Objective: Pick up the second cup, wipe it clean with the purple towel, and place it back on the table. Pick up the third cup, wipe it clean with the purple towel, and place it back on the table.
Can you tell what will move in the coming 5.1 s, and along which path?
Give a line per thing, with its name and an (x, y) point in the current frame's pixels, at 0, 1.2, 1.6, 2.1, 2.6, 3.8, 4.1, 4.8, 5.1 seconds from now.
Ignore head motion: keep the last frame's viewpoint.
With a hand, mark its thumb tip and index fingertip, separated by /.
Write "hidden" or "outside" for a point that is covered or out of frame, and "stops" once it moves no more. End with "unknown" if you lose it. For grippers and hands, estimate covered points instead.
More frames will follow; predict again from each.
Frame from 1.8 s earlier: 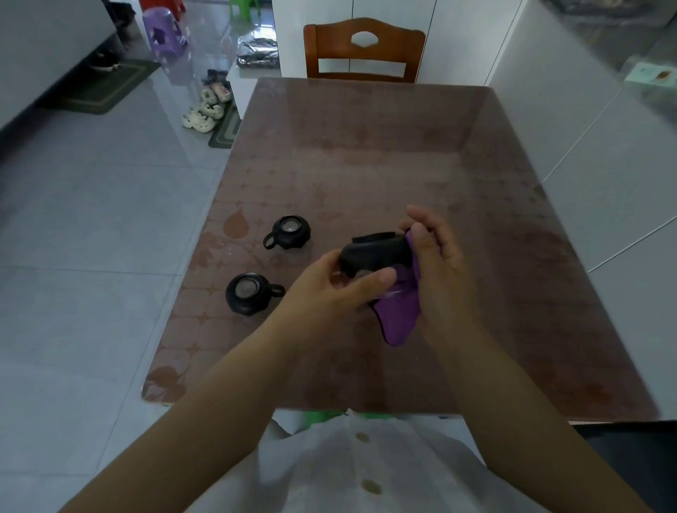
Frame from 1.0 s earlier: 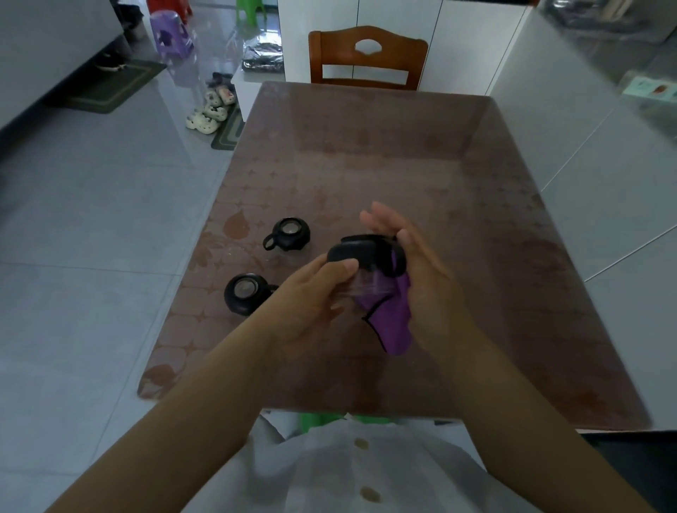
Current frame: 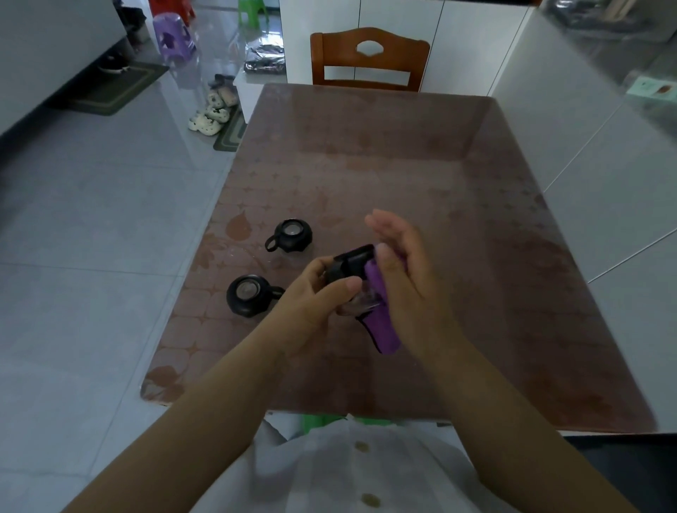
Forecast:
purple towel with black trim: (381, 315) (385, 338) (390, 340) (405, 355) (398, 351) (416, 359) (415, 354) (425, 359) (443, 288)
black and clear glass cup: (353, 275) (368, 280) (368, 287) (352, 285) (353, 308) (332, 294) (317, 281) stops
left hand: (371, 292)/(359, 265) (380, 317)/(370, 249) (369, 326)/(368, 259) (378, 318)/(367, 247) (367, 342)/(372, 261) (337, 320)/(333, 267) (392, 301)/(381, 247) (395, 281)/(371, 261) (385, 280)/(380, 263)
right hand: (377, 243)/(368, 218) (397, 237)/(373, 238) (394, 243)/(372, 250) (356, 256)/(349, 237) (365, 256)/(350, 244) (450, 288)/(432, 298) (441, 283)/(428, 293) (457, 287)/(445, 297) (458, 233)/(454, 234)

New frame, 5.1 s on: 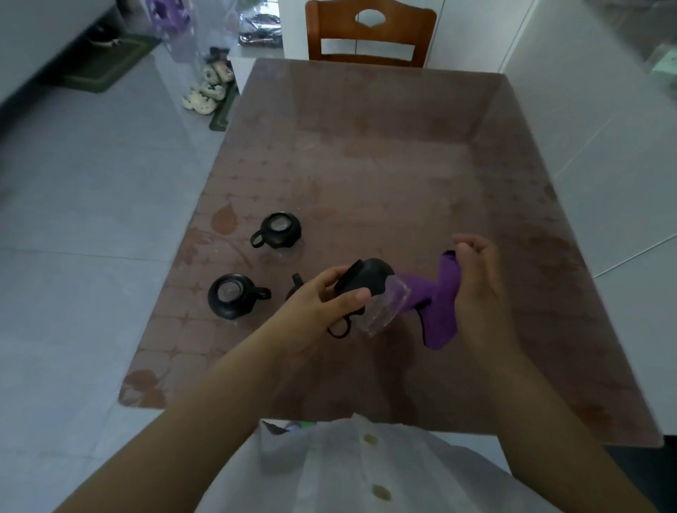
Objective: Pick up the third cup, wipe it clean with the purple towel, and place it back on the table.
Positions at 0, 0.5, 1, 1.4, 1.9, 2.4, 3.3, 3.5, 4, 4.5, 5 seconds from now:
purple towel with black trim: (436, 301) (422, 301) (428, 310) (396, 318) (392, 325) (428, 311) (372, 350) (368, 350) (386, 340) (396, 309) (379, 345)
black and clear glass cup: (371, 290) (350, 276) (352, 277) (364, 277) (365, 278) (363, 280) (377, 264) (373, 258) (361, 258) (349, 248) (360, 270)
left hand: (370, 294)/(368, 270) (335, 279)/(342, 259) (352, 291)/(342, 247) (355, 290)/(347, 242) (368, 278)/(351, 255) (351, 283)/(344, 248) (384, 289)/(360, 245) (391, 309)/(363, 233) (344, 267)/(368, 254) (359, 255)/(350, 238) (376, 303)/(360, 242)
right hand: (454, 240)/(450, 240) (438, 250)/(444, 234) (439, 257)/(450, 241) (387, 279)/(396, 265) (374, 288)/(384, 278) (429, 247)/(438, 239) (411, 236)/(376, 252) (414, 239)/(368, 253) (407, 232)/(373, 235) (410, 251)/(391, 214) (399, 238)/(373, 218)

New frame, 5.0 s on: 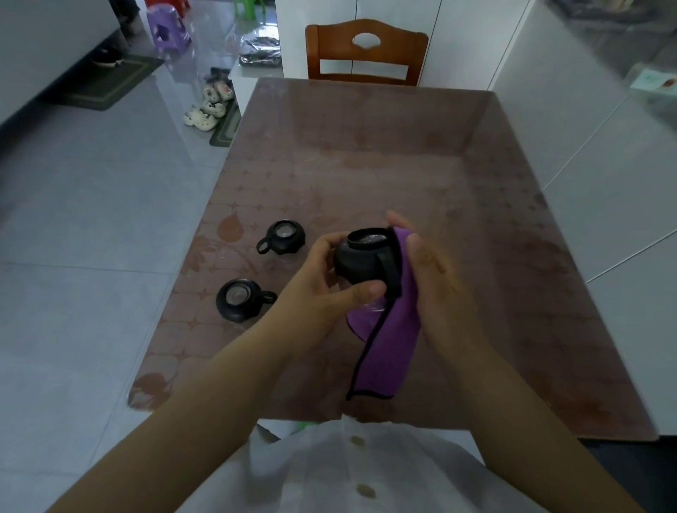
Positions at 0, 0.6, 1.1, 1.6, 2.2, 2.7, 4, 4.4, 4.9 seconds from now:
purple towel with black trim: (388, 333) (389, 343) (378, 339) (409, 330) (383, 329) (410, 303) (379, 293) (406, 354) (409, 361)
black and clear glass cup: (368, 265) (388, 271) (372, 269) (366, 277) (364, 278) (378, 276) (371, 283) (382, 291) (392, 285)
left hand: (384, 294)/(367, 241) (389, 308)/(371, 231) (411, 302)/(381, 241) (377, 321)/(363, 233) (368, 317)/(361, 223) (389, 297)/(386, 254) (388, 332)/(358, 215) (394, 335)/(376, 211) (388, 339)/(382, 247)
right hand: (404, 234)/(380, 216) (425, 242)/(380, 246) (413, 246)/(390, 228) (449, 250)/(417, 239) (394, 288)/(384, 228) (390, 289)/(400, 234) (375, 274)/(361, 226) (396, 262)/(389, 216) (418, 247)/(409, 221)

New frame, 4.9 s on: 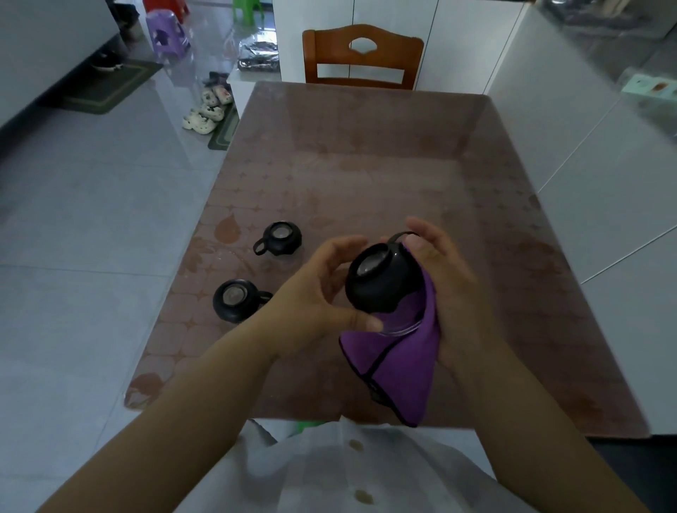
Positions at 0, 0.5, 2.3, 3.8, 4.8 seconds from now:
purple towel with black trim: (400, 358) (390, 346) (391, 350) (436, 343) (463, 327)
black and clear glass cup: (384, 283) (365, 281) (399, 283) (401, 290) (430, 287)
left hand: (379, 336)/(374, 246) (390, 325)/(375, 241) (399, 297)/(373, 236) (407, 280)/(402, 262) (450, 281)/(397, 247)
right hand: (408, 245)/(401, 221) (361, 264)/(390, 220) (425, 247)/(384, 250) (429, 251)/(408, 242) (443, 248)/(422, 250)

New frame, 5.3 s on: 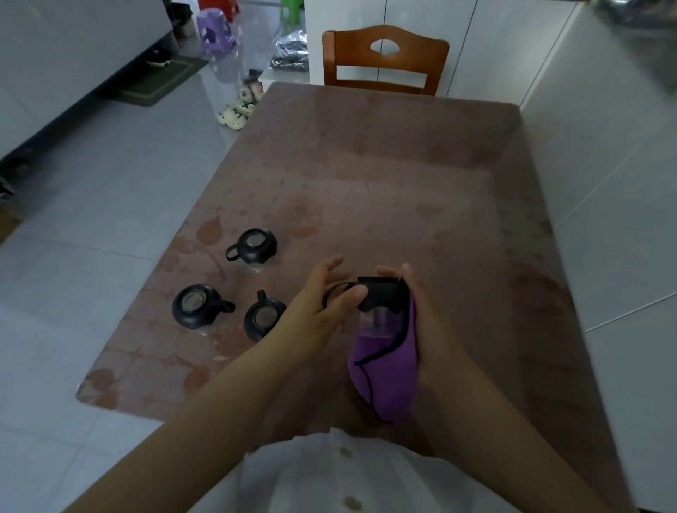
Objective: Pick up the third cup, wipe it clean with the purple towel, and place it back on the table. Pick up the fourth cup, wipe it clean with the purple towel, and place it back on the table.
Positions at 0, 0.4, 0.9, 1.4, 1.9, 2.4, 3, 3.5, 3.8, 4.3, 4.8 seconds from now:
purple towel with black trim: (387, 365) (353, 361) (356, 363) (353, 407) (377, 406) (363, 388) (355, 392) (346, 390) (335, 360) (316, 361) (317, 376)
black and clear glass cup: (381, 303) (337, 296) (306, 317) (318, 311) (345, 306) (340, 302) (340, 302) (340, 302) (340, 302) hidden hidden
black and clear glass cup: (257, 246) (257, 246) (257, 246) (257, 246) (257, 246) (257, 246) (259, 246) (266, 245) (292, 269) (310, 309) (317, 310)
left hand: (363, 285)/(349, 255) (377, 310)/(342, 272) (301, 348)/(323, 289) (333, 327)/(325, 292) (354, 328)/(344, 284) (322, 293)/(307, 242) (271, 265)/(248, 229) (275, 263)/(265, 231) (295, 297)/(294, 244) (315, 345)/(321, 286) (309, 346)/(333, 271)
right hand: (400, 270)/(370, 275) (370, 264)/(366, 257) (372, 274)/(360, 257) (394, 326)/(380, 314) (432, 339)/(416, 327) (398, 315)/(383, 305) (366, 328)/(362, 312) (359, 321)/(349, 308) (367, 286)/(359, 272) (341, 276)/(334, 255) (321, 303)/(339, 274)

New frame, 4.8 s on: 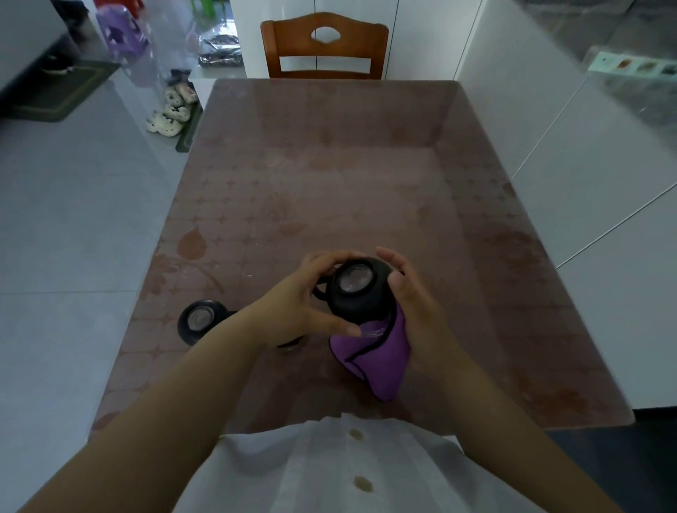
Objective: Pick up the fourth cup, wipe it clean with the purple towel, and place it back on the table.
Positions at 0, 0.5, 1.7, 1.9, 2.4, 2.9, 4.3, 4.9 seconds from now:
purple towel with black trim: (377, 354) (386, 333) (417, 332) (411, 361) (416, 391) (377, 364) (378, 315) (383, 298)
black and clear glass cup: (361, 293) (364, 276) (368, 292) (369, 298) (368, 313) (378, 301) (356, 260) (362, 245)
left hand: (360, 328)/(365, 253) (376, 308)/(368, 255) (371, 321)/(361, 261) (389, 336)/(372, 265) (389, 354)/(381, 275) (377, 319)/(367, 280) (370, 282)/(362, 239) (351, 254)/(363, 260)
right hand: (374, 282)/(367, 256) (381, 264)/(399, 230) (416, 261)/(407, 244) (384, 270)/(364, 247) (373, 272)/(363, 237) (416, 264)/(394, 249) (384, 242)/(398, 196) (408, 237)/(399, 211)

